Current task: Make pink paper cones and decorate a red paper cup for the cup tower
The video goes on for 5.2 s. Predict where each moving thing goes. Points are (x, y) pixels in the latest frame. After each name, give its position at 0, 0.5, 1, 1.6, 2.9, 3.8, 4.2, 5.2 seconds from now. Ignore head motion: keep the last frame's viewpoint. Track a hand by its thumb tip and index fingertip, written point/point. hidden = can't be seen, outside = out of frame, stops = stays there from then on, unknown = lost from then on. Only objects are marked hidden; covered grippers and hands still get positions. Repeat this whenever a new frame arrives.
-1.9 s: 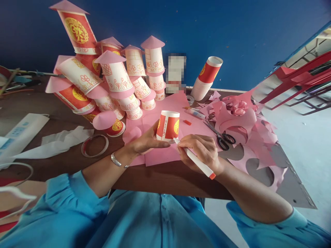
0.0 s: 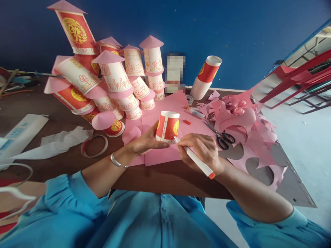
white marker with red end: (197, 160) (197, 159) (196, 160) (202, 164) (194, 166) (195, 160) stops

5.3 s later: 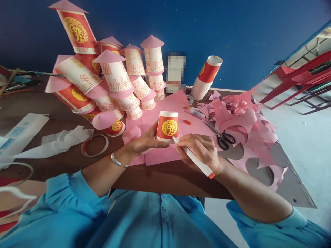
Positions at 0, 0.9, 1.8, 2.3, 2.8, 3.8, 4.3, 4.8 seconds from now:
white marker with red end: (195, 160) (197, 159) (197, 161) (197, 165) (197, 165) (193, 167) (196, 166) (194, 163)
left hand: (171, 146)/(175, 119) (170, 146)/(175, 120) (171, 146)/(173, 124) (170, 145)/(173, 127) (169, 142)/(172, 118) (173, 148)/(179, 123) (174, 146)/(175, 128) (173, 146)/(174, 127)
right hand: (179, 144)/(178, 148) (180, 143)/(180, 147) (180, 145)/(180, 150) (180, 147)/(179, 152) (179, 148)/(179, 152) (176, 151)/(175, 153) (179, 149)/(179, 153) (178, 147)/(177, 151)

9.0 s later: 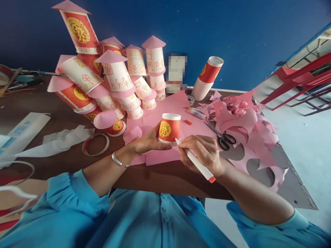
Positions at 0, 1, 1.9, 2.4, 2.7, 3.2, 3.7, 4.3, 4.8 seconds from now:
red paper cup with gold emblem: (170, 129) (169, 128) (169, 128) (167, 124) (165, 121) (165, 121) (167, 121) (164, 118) (165, 118)
white marker with red end: (197, 163) (196, 164) (202, 161) (196, 134) (192, 136) (191, 135) (191, 134) (194, 140) (189, 159)
left hand: (174, 147)/(177, 127) (175, 146)/(174, 130) (173, 145)/(175, 127) (169, 142)/(176, 120) (165, 137)/(173, 119) (167, 138)/(171, 118) (169, 139)/(167, 118) (169, 136)/(164, 110) (169, 135)/(165, 109)
right hand: (181, 145)/(181, 151) (180, 146)/(180, 152) (185, 148)/(183, 145) (183, 130)/(183, 123) (176, 135)/(179, 124) (174, 138)/(179, 125) (173, 138)/(178, 123) (185, 137)/(180, 125) (177, 153)/(173, 146)

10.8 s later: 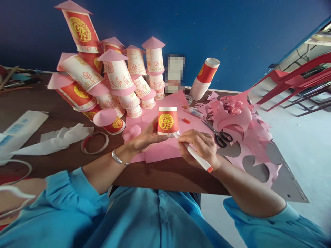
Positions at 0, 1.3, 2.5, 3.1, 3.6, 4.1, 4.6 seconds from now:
left hand: (170, 138)/(173, 119) (170, 138)/(173, 119) (167, 133)/(169, 112) (167, 132)/(170, 114) (170, 136)/(172, 117) stops

